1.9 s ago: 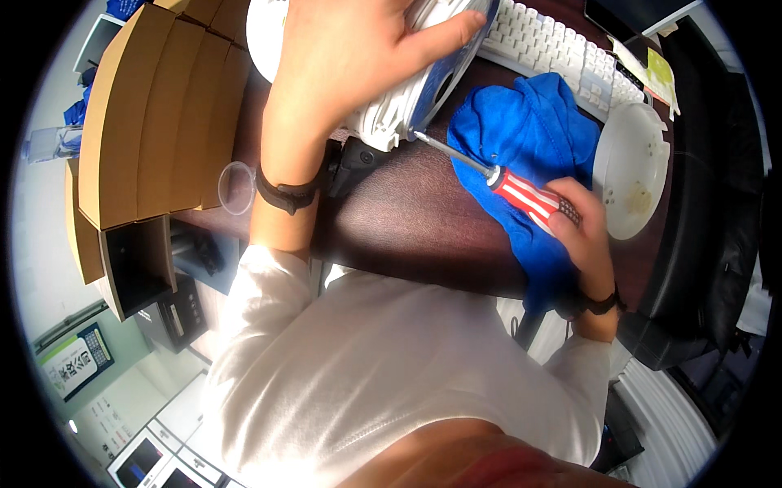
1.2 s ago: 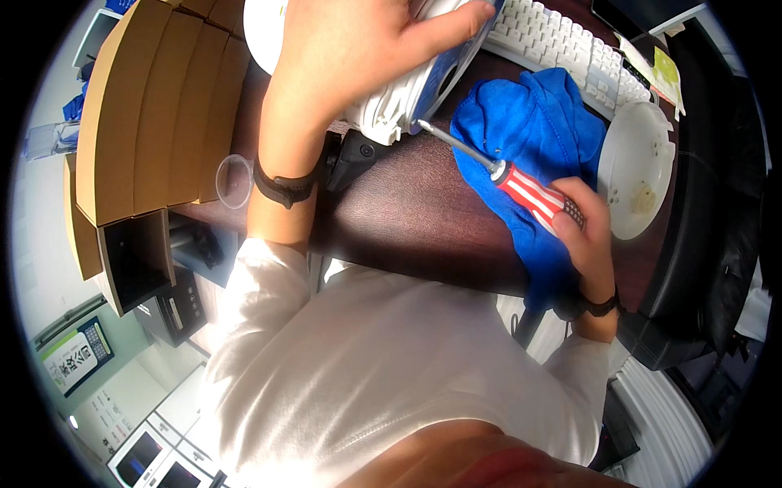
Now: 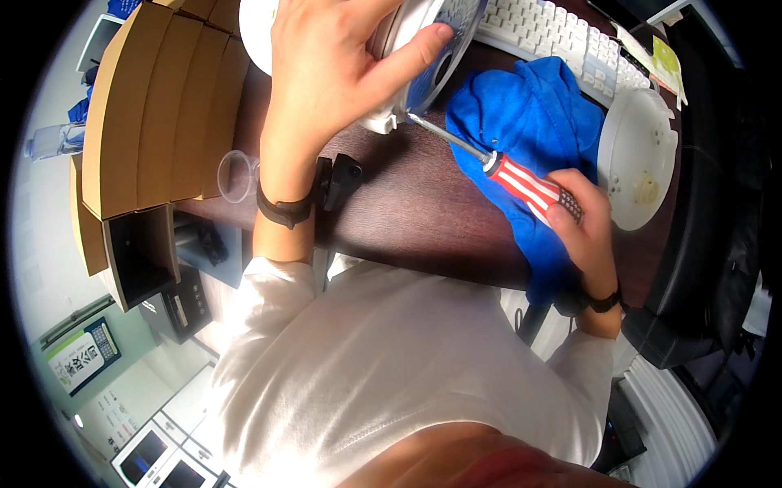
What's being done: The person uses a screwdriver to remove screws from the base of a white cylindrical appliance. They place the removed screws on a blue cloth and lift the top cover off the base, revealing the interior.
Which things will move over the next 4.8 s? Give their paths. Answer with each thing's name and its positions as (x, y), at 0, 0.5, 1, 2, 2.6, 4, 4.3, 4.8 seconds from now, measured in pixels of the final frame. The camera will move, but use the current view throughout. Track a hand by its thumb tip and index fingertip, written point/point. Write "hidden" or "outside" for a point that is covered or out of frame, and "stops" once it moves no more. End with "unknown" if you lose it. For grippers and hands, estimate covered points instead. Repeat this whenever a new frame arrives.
screwdriver with stars-and-stripes handle: (506, 171) (507, 168) (514, 161) (516, 149) (508, 149) (515, 134) stops
white cylindrical appliance with metal plate: (363, 34) (362, 31) (358, 25) (347, 19) stops
left hand: (445, 35)/outside (444, 29)/outside outside outside stops
right hand: (545, 205)/(546, 187) (547, 204)/(547, 186) (554, 197)/(553, 180) (559, 189)/(556, 167) (566, 158)/(540, 171) (594, 149)/(565, 135) (570, 142)/(538, 143) (584, 156)/(554, 141)

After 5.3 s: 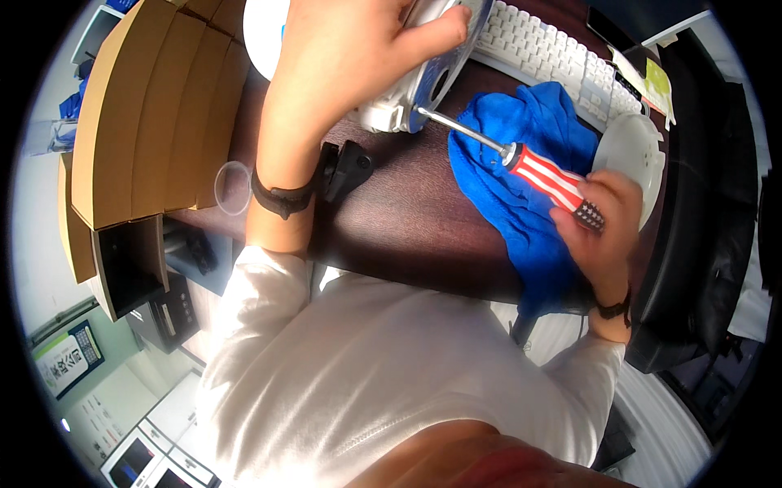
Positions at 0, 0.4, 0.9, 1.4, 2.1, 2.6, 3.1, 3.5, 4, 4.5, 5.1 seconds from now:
screwdriver with stars-and-stripes handle: (525, 163) (514, 172) (515, 163) (526, 167) (540, 150) (526, 149) (522, 156) (523, 159) (506, 171) (502, 170) (509, 163)
right hand: (559, 202)/(580, 174) (576, 163)/(533, 166) (592, 178)/(560, 163) (579, 205)/(598, 174) (576, 198)/(616, 147) (580, 183)/(584, 148) (563, 192)/(572, 153) (571, 180)/(569, 147) (556, 178)/(529, 173) (561, 169)/(519, 175) (576, 170)/(544, 161)

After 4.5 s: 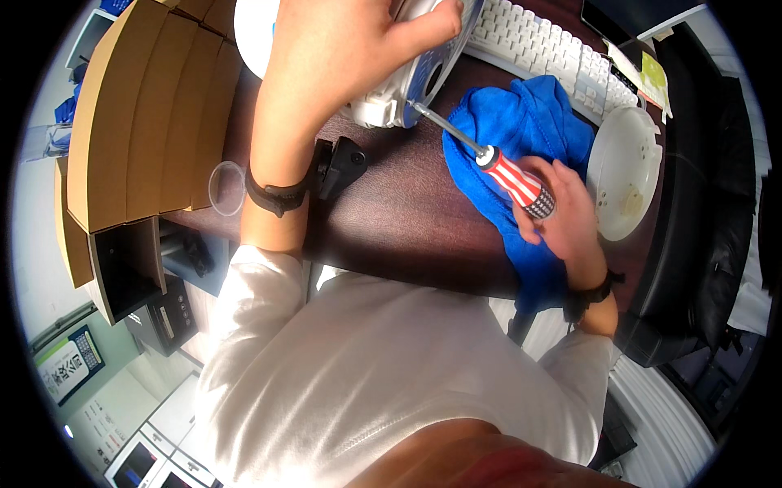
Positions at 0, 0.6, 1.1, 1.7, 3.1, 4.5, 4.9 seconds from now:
screwdriver with stars-and-stripes handle: (496, 165) (504, 157) (506, 159) (501, 160) (554, 169) (554, 182) (564, 172)
small silver screw: hidden hidden hidden hidden hidden (496, 154) (503, 138)
right hand: (556, 162)/(514, 169) (571, 163)/(539, 155) (563, 166)/(533, 159) (550, 177)/(538, 140) (601, 184)/(603, 178) (594, 196)/(601, 192) (605, 191)/(612, 188)

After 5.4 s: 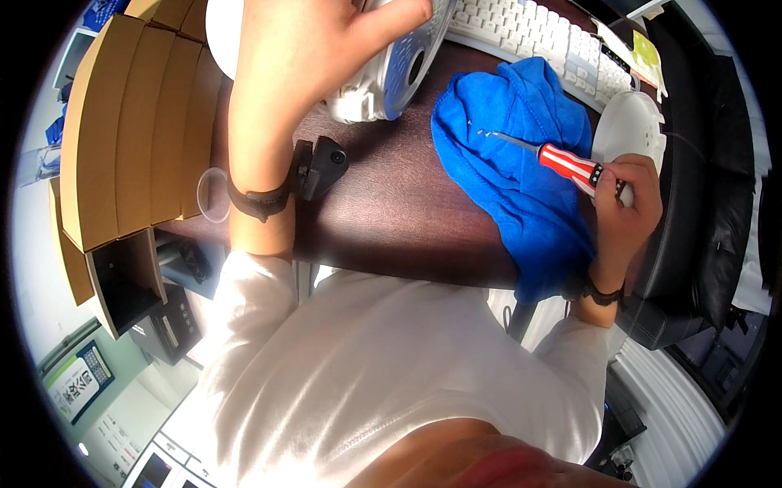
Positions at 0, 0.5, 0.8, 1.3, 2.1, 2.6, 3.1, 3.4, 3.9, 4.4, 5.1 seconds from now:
screwdriver with stars-and-stripes handle: (556, 159) (575, 137) (563, 157) (556, 144) (482, 149) (479, 154) (479, 156) (477, 158) (475, 160) (479, 155) (489, 144)
white cylindrical appliance with metal plate: (331, 32) (330, 32) (331, 32) (333, 31) (360, 23) (361, 19) (356, 30) (354, 28) (364, 50) (375, 41) (357, 21)
small silver screw: (490, 134) (506, 92) (492, 120) (463, 105) (394, 129) (387, 136) (386, 141) (386, 145) (384, 150) (388, 140) (383, 108)
right hand: (605, 172)/(612, 171) (611, 169)/(621, 165) (612, 181)/(622, 182) (617, 165)/(613, 157) (538, 145)/(520, 149) (534, 144)/(516, 151) (532, 143)/(514, 153) (529, 144)/(513, 155) (528, 145)/(511, 153) (534, 145)/(517, 152) (558, 161)/(534, 146)

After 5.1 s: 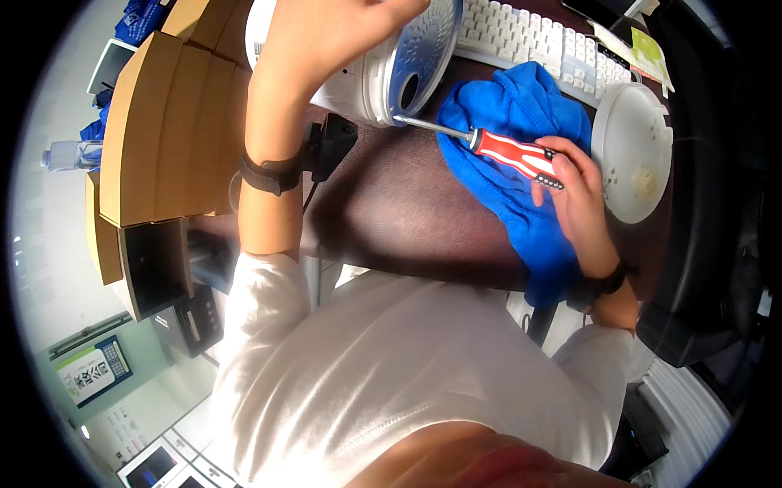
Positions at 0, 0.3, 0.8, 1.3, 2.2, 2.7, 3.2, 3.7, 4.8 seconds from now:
screwdriver with stars-and-stripes handle: (489, 144) (508, 135) (517, 129) (521, 129) (523, 82) (518, 92) (519, 97) (524, 94) (528, 87)
white cylindrical appliance with metal plate: (357, 40) (358, 41) (359, 32) (348, 39) (337, 42) (339, 44) (337, 45) (335, 45) hidden
small silver screw: (395, 117) (411, 97) (420, 86) (425, 86) (414, 29) (406, 48) (408, 53) (413, 54) hidden
left hand: outside outside outside outside outside (400, 5)/outside outside outside unknown
right hand: (554, 155)/(533, 144) (572, 152)/(549, 138) (580, 151)/(559, 135) (584, 150)/(564, 135) (581, 137)/(574, 96) (582, 147)/(570, 102) (583, 146)/(569, 104) (581, 115)/(574, 95) (608, 105)/(585, 87)

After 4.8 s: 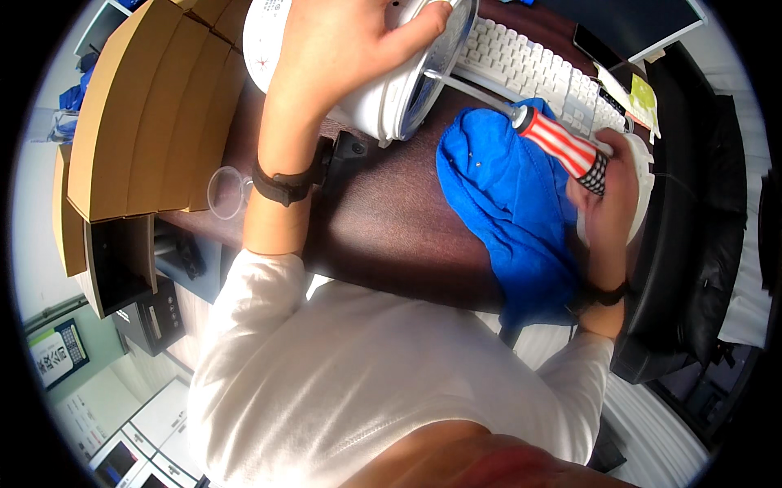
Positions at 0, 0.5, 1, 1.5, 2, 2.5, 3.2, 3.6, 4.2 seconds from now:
screwdriver with stars-and-stripes handle: (536, 127) (530, 130) (527, 127) (538, 117) (535, 119) (531, 127) (527, 133) (536, 129) (522, 142)
right hand: (609, 159)/(589, 136) (607, 150)/(582, 120) (603, 141)/(571, 120) (609, 141)/(590, 113) (608, 144)/(588, 121) (590, 146)/(574, 131) (599, 152)/(568, 133) (599, 159)/(581, 133) (593, 151)/(559, 134)

